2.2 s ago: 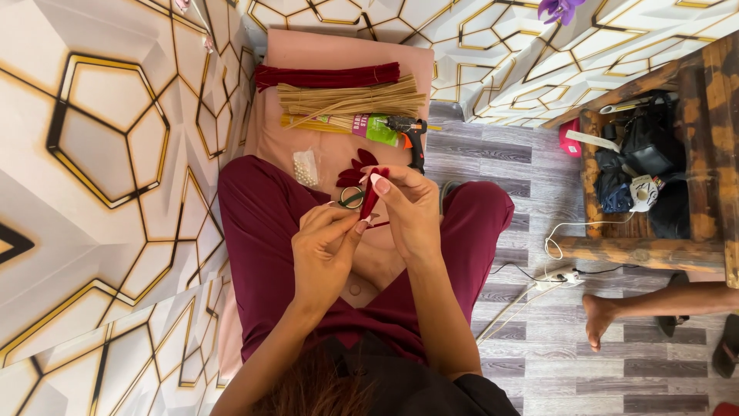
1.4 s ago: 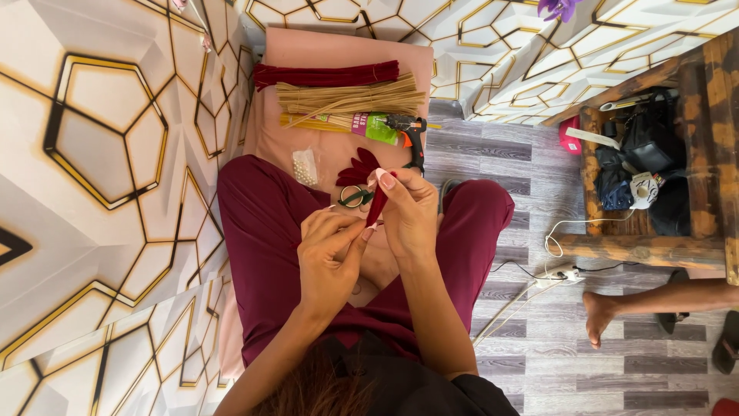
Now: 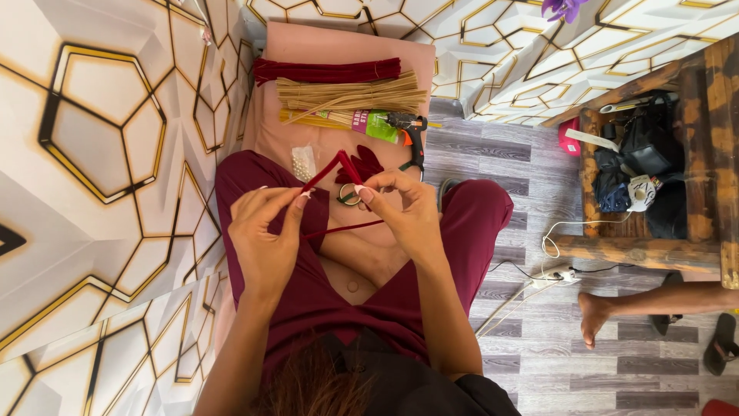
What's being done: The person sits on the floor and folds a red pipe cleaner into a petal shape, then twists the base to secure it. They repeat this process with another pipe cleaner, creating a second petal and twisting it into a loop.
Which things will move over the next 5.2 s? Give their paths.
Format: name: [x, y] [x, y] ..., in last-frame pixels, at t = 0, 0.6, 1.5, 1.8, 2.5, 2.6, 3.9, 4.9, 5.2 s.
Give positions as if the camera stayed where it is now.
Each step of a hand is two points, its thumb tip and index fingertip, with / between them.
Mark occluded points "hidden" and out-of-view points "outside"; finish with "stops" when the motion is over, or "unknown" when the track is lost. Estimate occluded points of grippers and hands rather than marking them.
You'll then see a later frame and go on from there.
folded red pipe cleaner: [339, 159] [291, 157] [263, 153] [342, 187] [344, 204] [334, 208] [370, 195] [384, 219] [385, 218]
long red pipe cleaner: [343, 229] [357, 225] [377, 207] [332, 203] [336, 196] [328, 193] [368, 226] [376, 233] [377, 235]
left hand: [304, 196]/[304, 193] [293, 188]/[297, 184] [270, 186]/[276, 182] [340, 215]/[341, 214] [312, 206]/[300, 155] [269, 177]/[292, 151] [349, 203]/[377, 226] [368, 220]/[381, 225] [368, 225]/[381, 237]
right hand: [354, 196]/[358, 192] [378, 237]/[368, 220] [395, 241]/[398, 236] [355, 217]/[357, 209] [360, 202]/[355, 195] [357, 202]/[353, 193] [364, 200]/[362, 189] [377, 221]/[376, 208] [377, 220]/[380, 202]

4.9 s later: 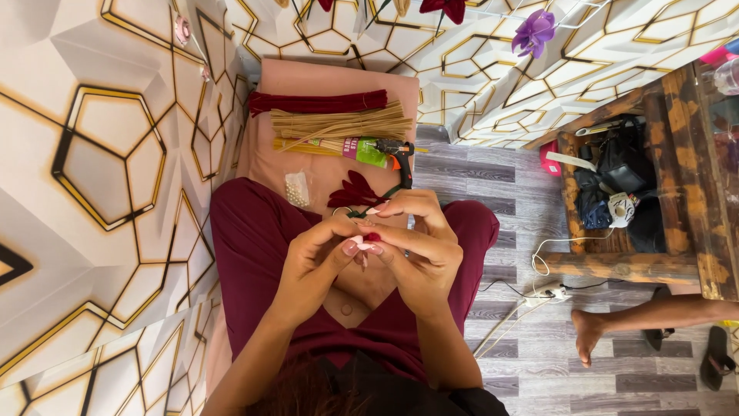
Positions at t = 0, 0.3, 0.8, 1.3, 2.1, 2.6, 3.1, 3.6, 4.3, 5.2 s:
folded red pipe cleaner: [372, 238] [373, 237] [339, 275] hidden hidden [343, 255] [342, 238] [341, 221] hidden hidden
long red pipe cleaner: [365, 252] [366, 253] [361, 239] [357, 247] [385, 228] [385, 230] [399, 229] [403, 205] [401, 220] [428, 218]
left hand: [357, 240]/[370, 244] [357, 244]/[370, 256] [345, 246]/[358, 260] [350, 244]/[357, 263] [338, 244]/[357, 244] [335, 245]/[354, 233] [342, 254]/[350, 258] [345, 232]/[346, 211] [335, 251]/[332, 246] [368, 230]/[378, 242]
right hand: [365, 240]/[364, 228] [365, 239]/[368, 222] [366, 238]/[357, 222] [371, 238]/[362, 240] [432, 203]/[433, 201] [428, 205]/[429, 204] [459, 199]/[462, 202] [479, 184]/[476, 190] [469, 195]/[467, 199] [389, 228]/[394, 225]

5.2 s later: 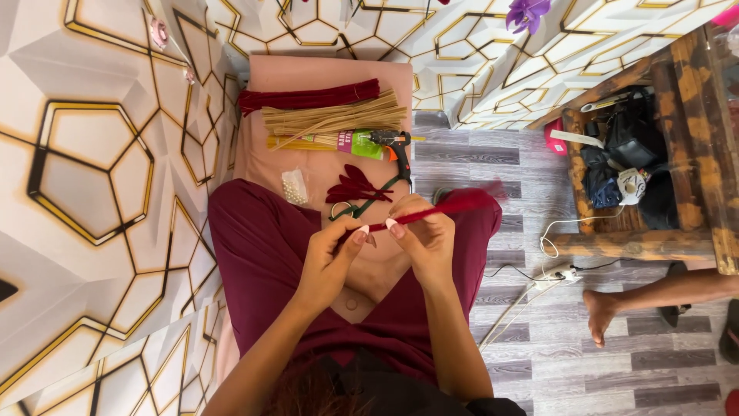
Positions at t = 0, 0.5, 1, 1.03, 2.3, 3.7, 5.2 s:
long red pipe cleaner: [425, 213] [387, 199] [365, 222] [365, 221] [385, 253] [389, 268] [373, 235]
left hand: [364, 228]/[375, 239] [350, 206]/[359, 227] [346, 223]/[356, 242] [347, 225]/[356, 244] [351, 252]/[344, 265] [346, 260]/[349, 273] [353, 243]/[362, 252]
right hand: [386, 225]/[391, 221] [400, 210]/[388, 219] [375, 223]/[366, 222] [375, 224]/[366, 225] [368, 252]/[363, 250] [368, 265]/[363, 255] [366, 240]/[358, 238]

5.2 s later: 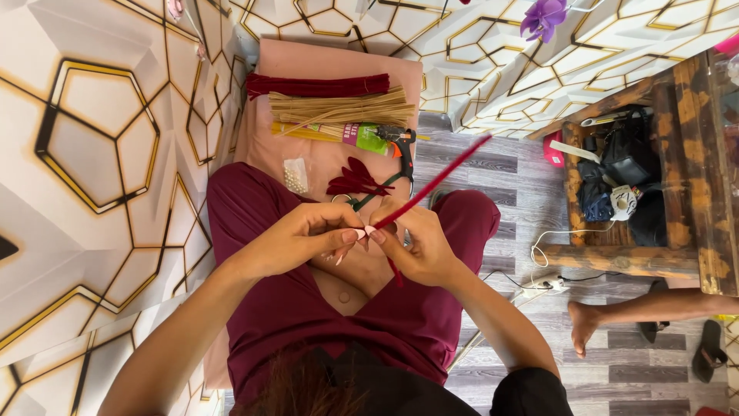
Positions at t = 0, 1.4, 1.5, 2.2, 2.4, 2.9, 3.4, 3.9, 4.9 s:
folded red pipe cleaner: hidden [325, 235] [325, 235] [325, 235] [325, 241] [327, 247] [329, 249] [331, 248] [365, 219]
long red pipe cleaner: [380, 226] [375, 218] [374, 216] [375, 216] [377, 222] [378, 230] [378, 232] [381, 241] [375, 204]
left hand: [360, 232]/[369, 243] [360, 227]/[374, 223] [355, 225]/[366, 223] [359, 224]/[366, 220] [363, 231]/[370, 225] [362, 243]/[372, 244] [370, 244]/[380, 248] [368, 247]/[380, 253] [305, 227]/[312, 178]
right hand: [373, 232]/[364, 229] [366, 221]/[361, 232] [368, 217]/[366, 230] [380, 224]/[384, 212] [378, 232]/[382, 221] [378, 243]/[380, 232] [382, 246]/[383, 240] [384, 251]/[385, 242] [390, 196]/[385, 196]

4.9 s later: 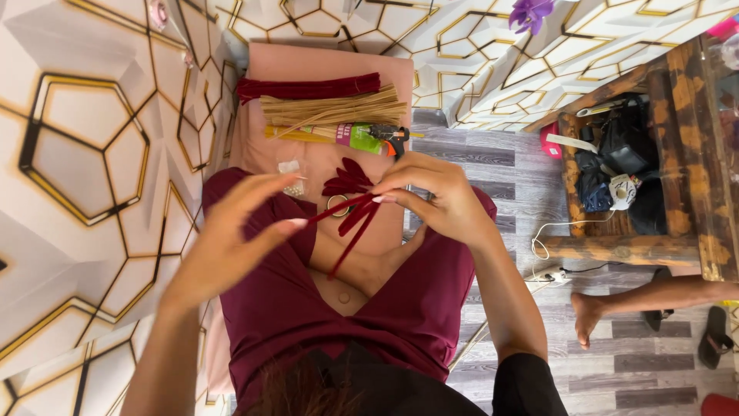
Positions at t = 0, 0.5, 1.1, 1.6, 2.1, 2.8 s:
folded red pipe cleaner: [356, 217] [337, 211] [342, 217] [343, 220] [343, 213] [345, 200]
long red pipe cleaner: [365, 201] [330, 178] [328, 187] [334, 189] [333, 186] [338, 178]
left hand: [296, 227]/[303, 178] [340, 193]/[337, 183] [333, 204]/[326, 161] [338, 205]/[339, 192] [329, 192]/[335, 195] [338, 187]/[336, 181]
right hand: [380, 193]/[375, 193] [342, 216]/[341, 201] [344, 210]/[342, 212] [344, 213]/[340, 211] [352, 202]/[348, 192] [345, 202]/[342, 173]

